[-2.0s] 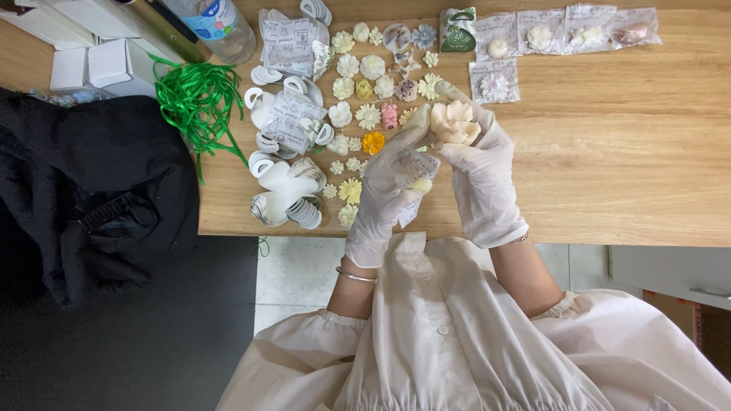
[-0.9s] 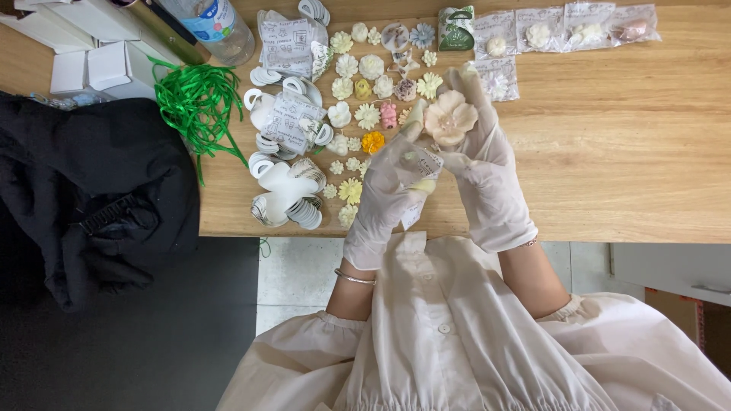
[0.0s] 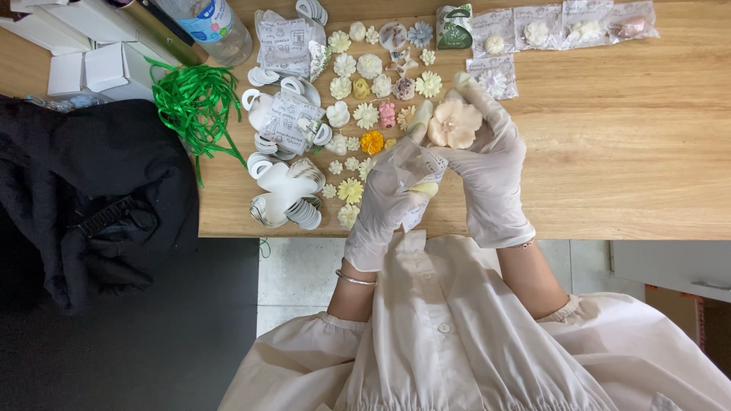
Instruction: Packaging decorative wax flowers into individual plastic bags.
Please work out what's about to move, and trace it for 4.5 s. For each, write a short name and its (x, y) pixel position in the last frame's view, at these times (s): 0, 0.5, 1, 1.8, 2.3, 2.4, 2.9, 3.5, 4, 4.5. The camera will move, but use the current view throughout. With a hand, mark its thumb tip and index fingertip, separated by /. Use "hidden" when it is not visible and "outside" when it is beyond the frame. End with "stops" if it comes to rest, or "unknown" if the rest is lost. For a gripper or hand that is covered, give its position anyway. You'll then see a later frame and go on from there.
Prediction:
peach wax flower: (455, 122) (462, 123) (439, 130) (461, 130) (463, 127) (465, 126) (454, 135) (431, 158) (423, 162) (433, 161)
printed plastic bag: (420, 177) (428, 179) (406, 177) (415, 180) (418, 182) (417, 182) (407, 168) (413, 178) (417, 179) (405, 178)
left hand: (431, 185)/(425, 121) (435, 191)/(430, 129) (423, 185)/(411, 147) (425, 198)/(423, 139) (430, 199)/(429, 155) (429, 199)/(429, 155) (425, 178)/(396, 110) (411, 198)/(391, 113) (422, 204)/(397, 117) (390, 137)/(335, 104)
right hand: (427, 153)/(461, 89) (431, 145)/(476, 101) (428, 153)/(448, 96) (426, 156)/(469, 99) (430, 152)/(472, 86) (435, 160)/(471, 89) (440, 153)/(457, 104) (434, 185)/(438, 136) (437, 169)/(441, 145) (445, 148)/(445, 145)

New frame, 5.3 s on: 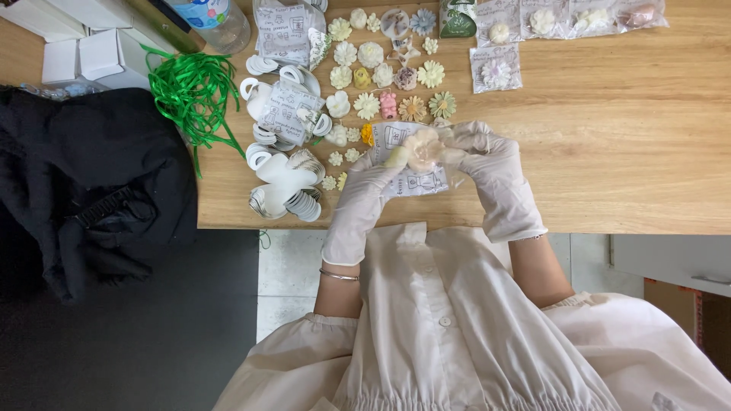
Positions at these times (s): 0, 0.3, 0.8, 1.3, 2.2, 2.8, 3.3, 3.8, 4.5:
peach wax flower: (421, 150) (419, 153) (406, 156) (408, 155) (438, 183) (456, 200) (494, 170) (565, 69) (545, 60)
printed plastic bag: (411, 159) (413, 159) (418, 159) (411, 142) (437, 169) (457, 192) (486, 162) (566, 62) (546, 58)
left hand: (400, 157)/(405, 141) (405, 161)/(405, 149) (419, 164)/(408, 146) (401, 150)/(401, 131) (428, 168)/(431, 154) (437, 179)/(439, 168) (430, 154)/(440, 147) (374, 200)/(390, 201) (375, 210)/(369, 197)
right hand: (441, 156)/(444, 142) (443, 161)/(439, 152) (447, 175)/(438, 161) (455, 137)/(462, 105) (453, 169)/(468, 112) (465, 180)/(460, 165) (497, 176)/(491, 177) (574, 73)/(570, 71) (567, 86)/(595, 82)

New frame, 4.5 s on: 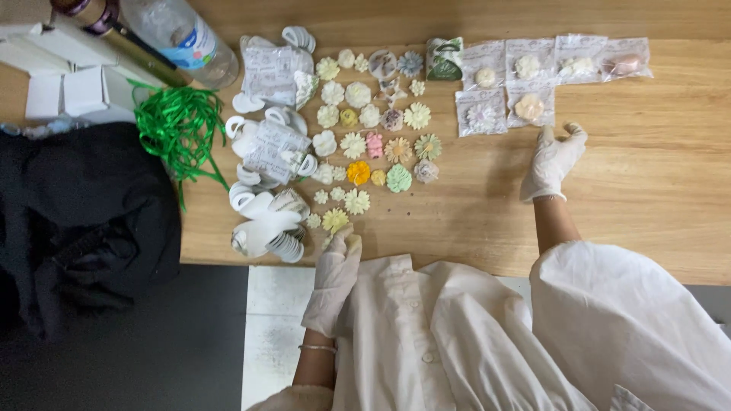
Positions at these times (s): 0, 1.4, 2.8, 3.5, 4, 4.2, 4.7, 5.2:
unfolded white and green paper gift box: (267, 221) (272, 213) (412, 232) stops
pale yellow daisy wax flower: (335, 220) (335, 220) (350, 193) (403, 130) (431, 125) (426, 127) (410, 113) (427, 132)
left hand: (358, 242)/(353, 229) (263, 195)/(266, 185) (361, 209)/(334, 186) (414, 157)/(389, 107) (445, 145)/(425, 95) (442, 148)/(424, 100) (414, 143)/(393, 98) (440, 149)/(417, 105)
right hand: (545, 129)/(572, 125) (461, 211)/(472, 183) (493, 187)/(496, 177) (423, 110)/(419, 110) (445, 116)/(448, 111) (435, 133)/(437, 127) (485, 87)/(476, 68) (453, 111)/(410, 94)

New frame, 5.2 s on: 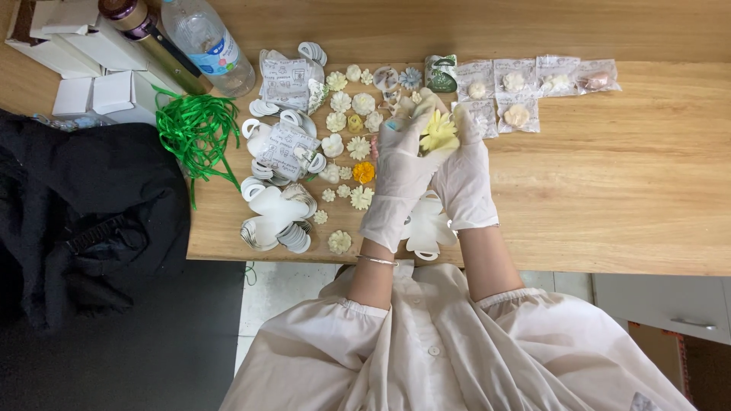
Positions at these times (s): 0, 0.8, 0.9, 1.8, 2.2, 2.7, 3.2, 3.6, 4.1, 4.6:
pale yellow daisy wax flower: (439, 130) (425, 144) (425, 144) (417, 152) (415, 153) (422, 141) (433, 136) (436, 143) (419, 121) (417, 117)
left hand: (453, 145)/(432, 102) (442, 154)/(423, 120) (440, 152)/(424, 119) (417, 137)/(410, 129) (413, 145)/(413, 122) (411, 153)/(410, 136) (427, 155)/(413, 106) (426, 151)/(418, 130) (403, 134)/(398, 113) (408, 131)/(393, 97)
right hand: (468, 107)/(427, 91) (446, 118)/(414, 116) (446, 119)/(415, 118) (426, 147)/(419, 129) (427, 149)/(423, 138) (445, 130)/(419, 116) (453, 129)/(434, 120) (448, 129)/(432, 124) (450, 123)/(425, 120) (445, 122)/(427, 115)

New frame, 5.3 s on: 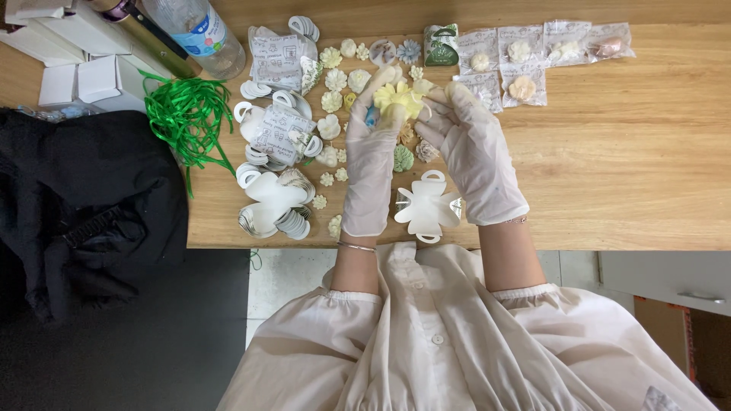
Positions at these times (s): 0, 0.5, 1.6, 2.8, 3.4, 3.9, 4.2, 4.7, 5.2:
unfolded white and green paper gift box: (428, 207) (428, 207) (428, 207) (428, 207) (428, 207) (428, 207) (428, 207) (428, 203) (431, 190)
pale yellow daisy wax flower: (399, 100) (400, 98) (427, 200) (483, 181) (481, 181) (473, 182) (478, 189) stops
printed plastic bag: (283, 134) (283, 134) (283, 134) (283, 134) (284, 133) (284, 133) (284, 138) (281, 121) (251, 108)
left hand: (404, 113)/(384, 77) (394, 124)/(378, 72) (410, 221)/(406, 173) (269, 137)/(265, 125) (297, 152)/(290, 154) (278, 147)/(279, 137) (293, 165)/(280, 142) (296, 146)/(291, 137) (254, 116)/(247, 118)
right hand: (461, 90)/(434, 91) (470, 85)/(442, 66) (432, 195)/(434, 197) (495, 182)/(494, 183) (494, 182)/(490, 184) (483, 183)/(489, 182) (463, 190)/(490, 168) (459, 216)/(466, 177) (456, 192)/(459, 164)

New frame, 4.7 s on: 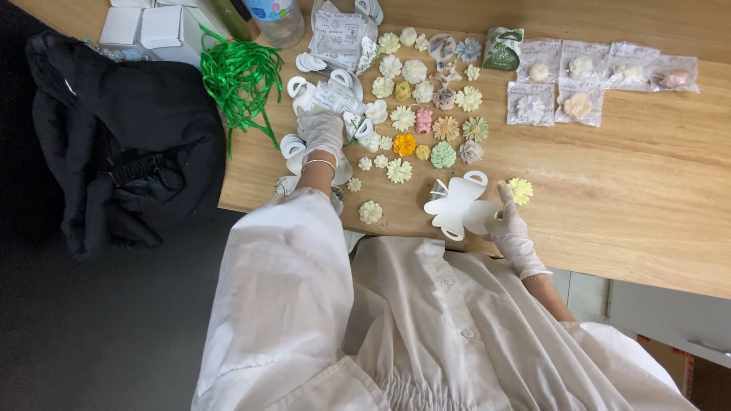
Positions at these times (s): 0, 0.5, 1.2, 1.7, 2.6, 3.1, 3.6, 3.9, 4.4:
unfolded white and green paper gift box: (463, 205) (476, 190) (312, 177) stops
printed plastic bag: (331, 100) (318, 79) (195, 230) (284, 193) (518, 185) (537, 168) (484, 192) (479, 243) (460, 233)
left hand: (336, 127)/(333, 118) (309, 90)/(301, 91) (190, 268)/(188, 261) (281, 217)/(277, 200) (500, 202)/(479, 142) (460, 162)/(440, 135) (469, 191)/(475, 182) (472, 226)/(479, 216) (445, 222)/(448, 184)
right hand: (487, 224)/(501, 187) (495, 199)/(502, 172) (338, 169)/(326, 137) (326, 173)/(331, 137) (527, 170)/(533, 165) (557, 181)/(566, 187) (531, 196)/(576, 164) (484, 215)/(483, 189) (487, 222)/(490, 212)

